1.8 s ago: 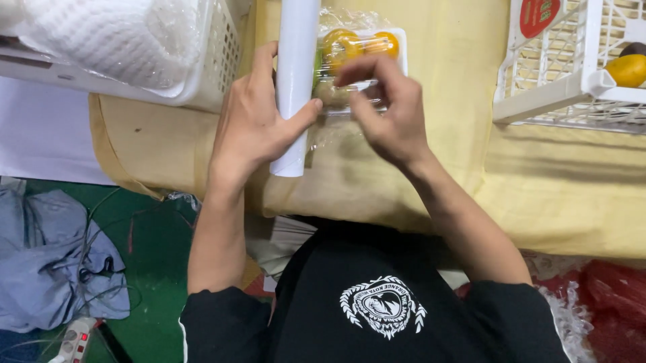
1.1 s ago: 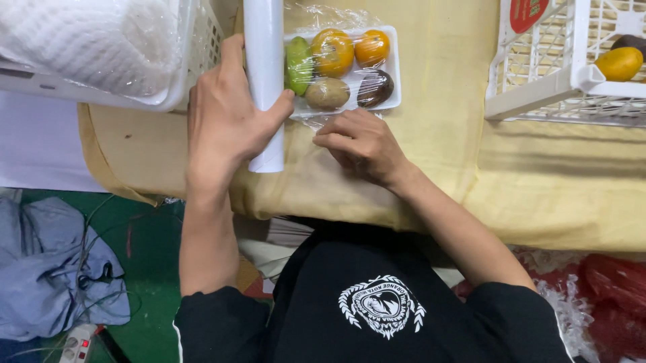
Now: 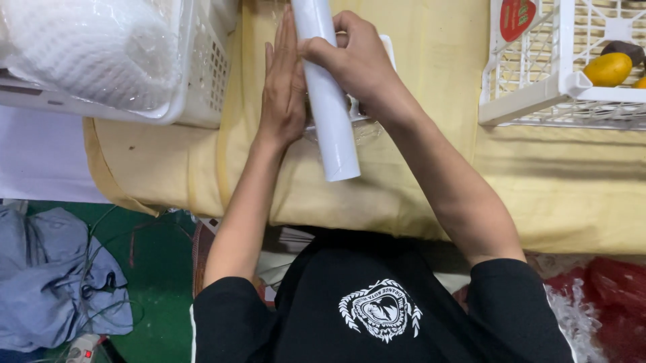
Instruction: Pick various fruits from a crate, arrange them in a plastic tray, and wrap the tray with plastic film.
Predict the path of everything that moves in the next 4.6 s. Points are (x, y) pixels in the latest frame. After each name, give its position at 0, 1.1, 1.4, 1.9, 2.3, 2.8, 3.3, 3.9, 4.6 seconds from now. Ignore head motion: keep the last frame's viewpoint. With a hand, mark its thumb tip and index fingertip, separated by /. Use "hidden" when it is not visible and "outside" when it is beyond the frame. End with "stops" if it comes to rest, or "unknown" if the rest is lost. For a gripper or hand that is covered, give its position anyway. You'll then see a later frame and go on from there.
white roll of plastic film: (324, 79) (438, 65) (452, 66) (443, 70) (441, 65) (443, 63) (445, 64) (446, 65) (457, 63)
white tray of assorted fruit: (348, 79) (343, 80) (346, 85) (341, 83) (341, 76) (325, 68) (314, 65) stops
left hand: (300, 61)/(290, 16) (316, 70)/(306, 27) (318, 70)/(310, 29) (312, 66)/(275, 32) (317, 52)/(292, 16) (296, 45)/(284, 20) (286, 41)/(274, 14) (411, 79)/(401, 14) (407, 92)/(400, 29)
right hand: (305, 44)/(320, 39) (429, 30)/outside (437, 38)/outside (441, 58)/(432, 13) (441, 56)/(436, 22) (436, 59)/(438, 26) (439, 65)/(437, 37) (444, 69)/(447, 26) (448, 70)/(433, 56)

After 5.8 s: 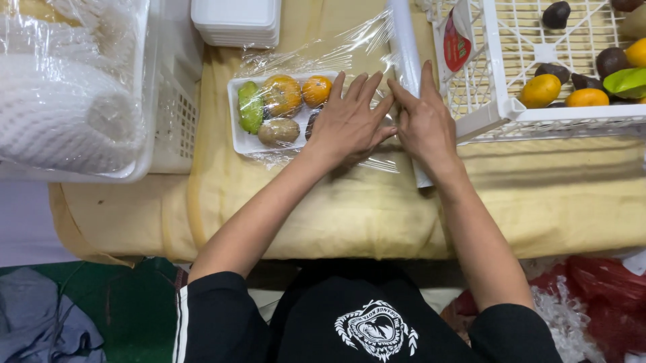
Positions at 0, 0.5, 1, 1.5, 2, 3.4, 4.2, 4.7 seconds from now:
white roll of plastic film: (412, 91) (409, 89) (411, 75) (411, 64) (414, 74) (420, 111) (443, 137) (443, 137)
white tray of assorted fruit: (287, 111) (287, 111) (290, 105) (293, 106) (295, 107) (302, 108) stops
left hand: (398, 130)/(391, 92) (391, 148)/(379, 134) (387, 155)/(373, 148) (384, 163)/(382, 162) (381, 170)/(383, 170) (351, 33)/(363, 29) (392, 13)/(387, 15) (393, 19)/(391, 7)
right hand: (410, 108)/(389, 80) (403, 95)/(390, 72) (408, 81)/(392, 59) (400, 74)/(392, 50) (403, 81)/(391, 51) (408, 127)/(403, 82) (383, 95)/(404, 56) (379, 102)/(378, 117)

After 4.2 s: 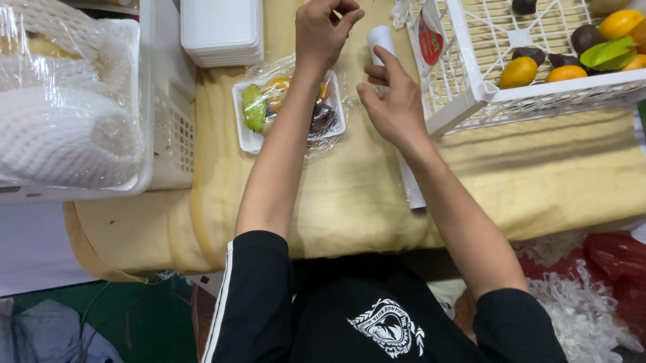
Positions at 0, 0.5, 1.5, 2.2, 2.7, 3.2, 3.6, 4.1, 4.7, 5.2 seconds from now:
left hand: (361, 12)/(356, 15) (364, 18)/(360, 7) (350, 68)/(338, 72) (346, 82)/(341, 80) (346, 84)/(341, 82) (367, 66)/(332, 65) (350, 74)/(346, 78) (349, 56)/(341, 60) (348, 29)/(338, 39) (359, 25)/(347, 35)
right hand: (361, 87)/(376, 50) (358, 95)/(359, 110) (368, 109)/(359, 93) (356, 115)/(360, 123) (357, 117)/(354, 117) (369, 115)/(362, 113) (358, 116)/(355, 117) (353, 118)/(353, 124) (357, 126)/(358, 130) (336, 127)/(343, 125)

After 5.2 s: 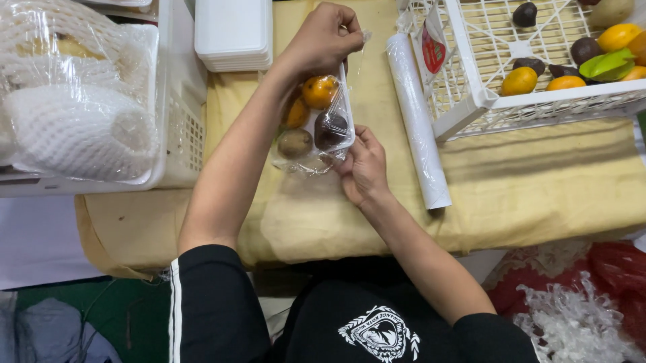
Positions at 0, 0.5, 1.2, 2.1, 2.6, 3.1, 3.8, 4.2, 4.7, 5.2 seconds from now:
white tray of assorted fruit: (306, 114) (310, 119) (313, 119) (315, 129) (318, 124) (321, 121) (321, 125) (321, 127) (325, 125) (326, 124)
left hand: (364, 37)/(353, 46) (360, 39)/(352, 46) (344, 44)/(332, 49) (341, 87)/(351, 88) (325, 58)/(322, 89) (309, 82)/(301, 85) (305, 66)/(311, 90) (314, 83)/(300, 93) (325, 92)/(317, 87) (325, 81)/(308, 86)
right hand: (341, 133)/(347, 131) (343, 117)/(372, 86) (340, 120)/(373, 76) (346, 124)/(348, 105) (355, 119)/(355, 101) (359, 121)/(358, 104) (363, 127)/(362, 107) stops

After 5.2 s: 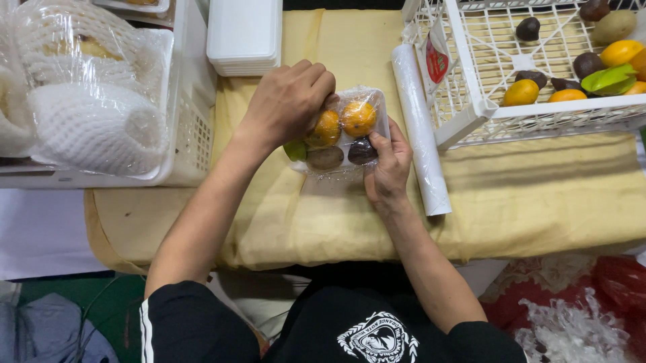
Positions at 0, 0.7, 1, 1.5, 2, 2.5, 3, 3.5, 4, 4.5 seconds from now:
white tray of assorted fruit: (334, 130) (332, 132) (327, 139) (326, 138) (322, 154) (321, 164) (361, 79) (374, 75) (353, 81) (363, 85)
left hand: (335, 89)/(319, 93) (329, 86)/(323, 86) (333, 105)/(329, 110) (327, 111)/(342, 113) (333, 123)/(344, 130) (327, 120)/(349, 115) (266, 81)/(306, 90) (305, 74)/(313, 94) (302, 76)/(332, 65) (318, 59)/(366, 63)
right hand: (371, 133)/(373, 114) (372, 139)/(371, 111) (372, 143)/(373, 113) (376, 139)/(373, 105) (352, 117)/(346, 120) (361, 106)/(341, 126) (445, 79)/(424, 67) (452, 99)/(435, 84) (421, 106)/(399, 95) (406, 86)/(368, 72)

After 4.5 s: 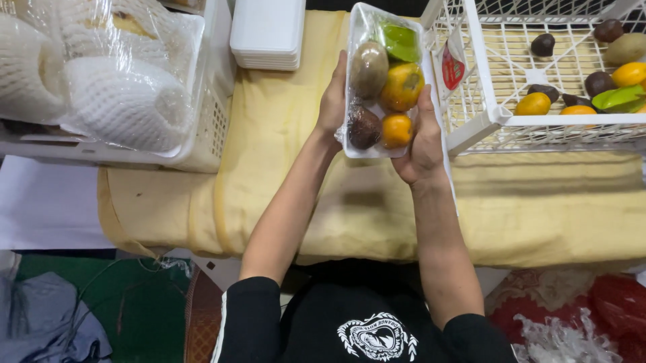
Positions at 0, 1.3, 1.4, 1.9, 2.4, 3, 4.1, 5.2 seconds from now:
white tray of assorted fruit: (385, 82) (413, 67) (413, 70) (378, 87) (371, 106) (377, 118) (363, 102) (378, 69)
left hand: (344, 52)/(389, 62) (341, 85)/(355, 77) (322, 60)/(336, 39) (351, 62)/(358, 58) (341, 75)/(349, 70) (345, 84)/(361, 80) (330, 74)/(338, 74) (307, 99)/(311, 68)
right hand: (428, 85)/(390, 70) (452, 85)/(426, 67) (441, 93)/(427, 75) (418, 102)/(393, 95) (433, 67)/(432, 81) (406, 74)/(400, 73) (418, 106)/(405, 120) (411, 88)/(418, 52)

